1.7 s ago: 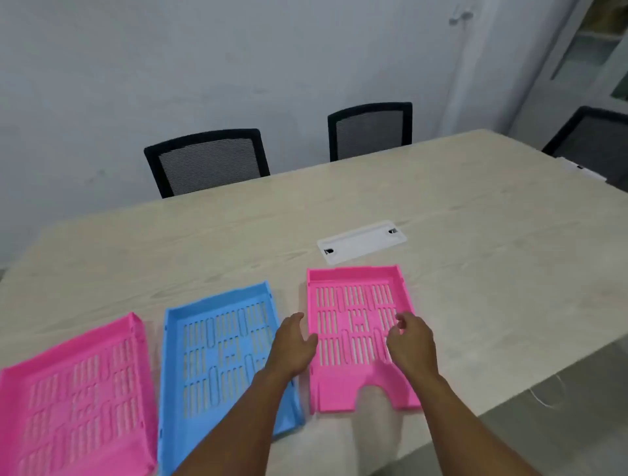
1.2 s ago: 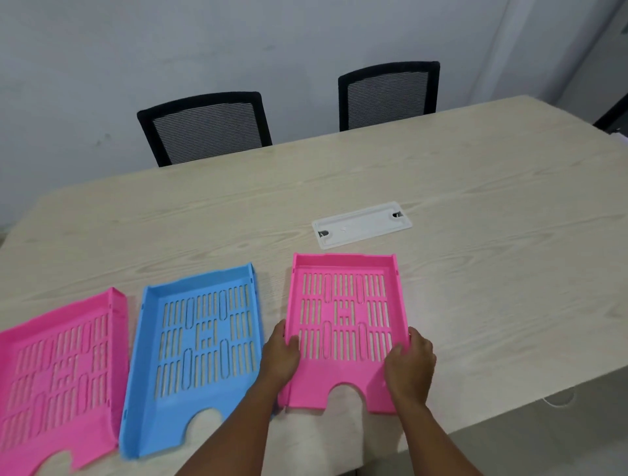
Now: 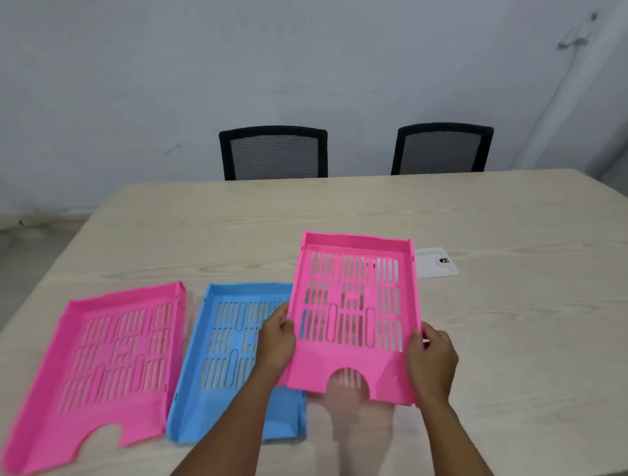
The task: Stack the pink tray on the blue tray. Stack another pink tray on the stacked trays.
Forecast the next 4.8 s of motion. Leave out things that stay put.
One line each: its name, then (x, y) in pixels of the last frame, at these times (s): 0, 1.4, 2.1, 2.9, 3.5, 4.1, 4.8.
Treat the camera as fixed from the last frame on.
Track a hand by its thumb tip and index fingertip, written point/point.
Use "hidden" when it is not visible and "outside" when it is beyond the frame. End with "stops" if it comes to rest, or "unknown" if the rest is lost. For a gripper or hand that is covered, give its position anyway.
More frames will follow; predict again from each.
pink plastic tray: (351, 310) (248, 341) (258, 337) (262, 332) stops
pink plastic tray: (120, 361) (120, 361) (120, 361) (120, 361) (120, 361) (121, 361) (102, 338)
left hand: (287, 322)/(301, 305) (176, 360)/(179, 339) (193, 361)/(193, 352) (163, 359)/(165, 345) (62, 387)/(67, 373) (44, 412)/(24, 398) outside
right hand: (421, 332)/(417, 324) (305, 354)/(299, 354) (317, 346)/(306, 365) (286, 330)/(289, 317) (160, 347)/(164, 332) (161, 388)/(173, 349) (154, 339)/(157, 317)

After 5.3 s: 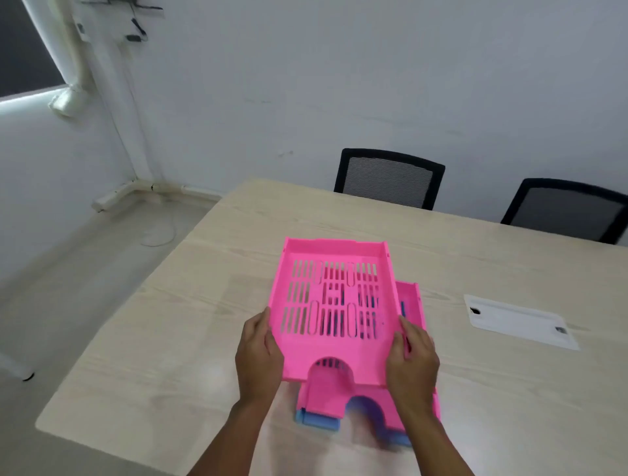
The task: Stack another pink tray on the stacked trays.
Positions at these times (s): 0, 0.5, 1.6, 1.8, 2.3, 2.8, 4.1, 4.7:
pink plastic tray: (361, 353) (361, 353) (361, 353) (361, 353) (361, 353) (361, 353) (361, 353) (368, 336)
pink plastic tray: (334, 304) (369, 329) (371, 330) (371, 325) (372, 331) (374, 328) stops
blue plastic tray: (359, 365) (359, 365) (359, 365) (359, 365) (359, 365) (359, 365) (359, 365) (367, 347)
left hand: (265, 331)/(267, 308) (305, 353)/(307, 326) (312, 344)/(316, 331) (316, 330)/(317, 325) (315, 340)/(319, 339) (319, 325)/(331, 329) (320, 319)/(327, 337) (326, 316)/(334, 335)
right hand: (398, 338)/(400, 318) (441, 374)/(441, 353) (444, 368)/(441, 357) (444, 360)/(435, 350) (447, 367)/(436, 364) (452, 361)/(434, 350) (448, 352)/(432, 346) (444, 346)/(418, 352)

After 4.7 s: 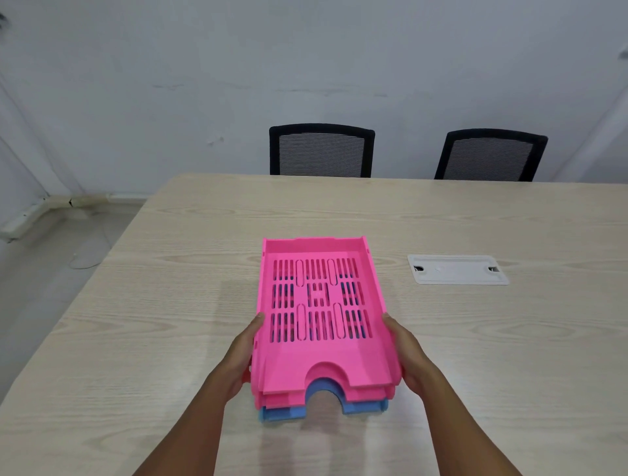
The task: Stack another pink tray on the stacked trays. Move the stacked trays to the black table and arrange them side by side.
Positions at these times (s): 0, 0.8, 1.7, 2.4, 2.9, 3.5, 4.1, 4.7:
pink plastic tray: (319, 318) (318, 323) (92, 462) outside outside outside outside outside
pink plastic tray: (319, 307) (317, 313) (91, 444) outside outside outside outside outside
blue plastic tray: (319, 329) (318, 334) (107, 469) outside outside outside outside outside
left hand: (265, 312)/(280, 327) (273, 325)/(278, 328) outside outside outside unknown
right hand: (386, 314)/(364, 324) (371, 323)/(355, 330) (161, 409)/(162, 416) outside outside outside outside outside

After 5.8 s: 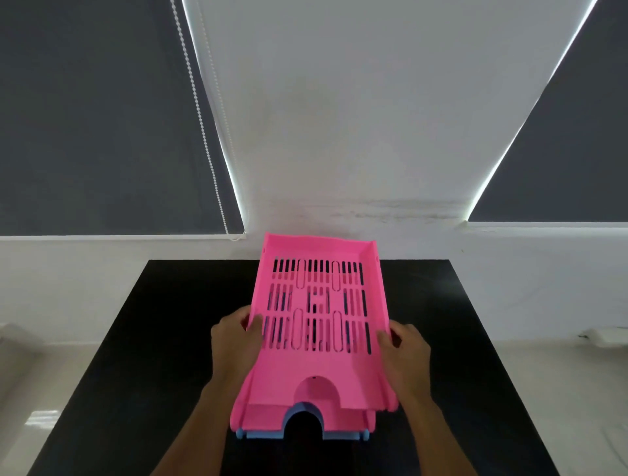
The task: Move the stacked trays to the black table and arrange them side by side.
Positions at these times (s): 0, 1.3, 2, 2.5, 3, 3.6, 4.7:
pink plastic tray: (306, 339) (306, 339) (306, 339) (306, 339) (274, 326) (160, 369) (163, 364)
pink plastic tray: (318, 312) (427, 358) stops
left hand: (262, 317)/(270, 322) (394, 363)/(384, 351) (401, 328)/(389, 309) (253, 353)/(241, 333) (207, 358)/(218, 356) (74, 413)/(89, 416) (197, 367)/(186, 351)
right hand: (379, 332)/(376, 331) (499, 373)/(494, 377) (450, 323)/(447, 317) (362, 348)/(359, 350) (334, 335)/(330, 343) (216, 367)/(214, 378) (310, 367)/(317, 351)

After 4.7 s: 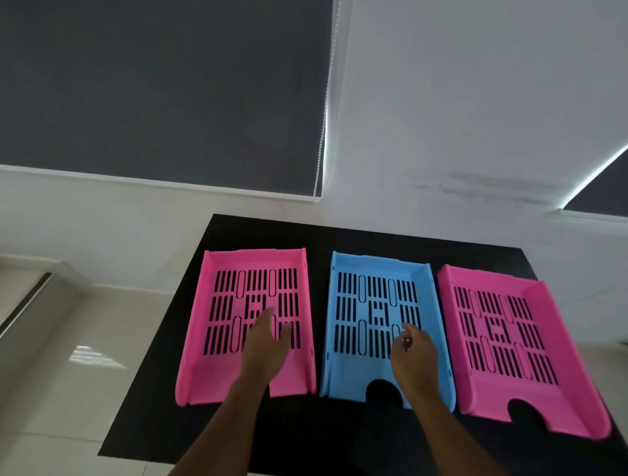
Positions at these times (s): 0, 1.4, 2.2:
pink plastic tray: (254, 317) (286, 305) (296, 278)
pink plastic tray: (500, 342) (484, 328) (483, 310)
blue plastic tray: (379, 323) (383, 319) (386, 296)
left hand: (289, 324)/(273, 307) (341, 338)/(326, 309) (346, 309)/(333, 284)
right hand: (401, 338)/(405, 324) (447, 363)/(452, 339) (447, 337)/(453, 314)

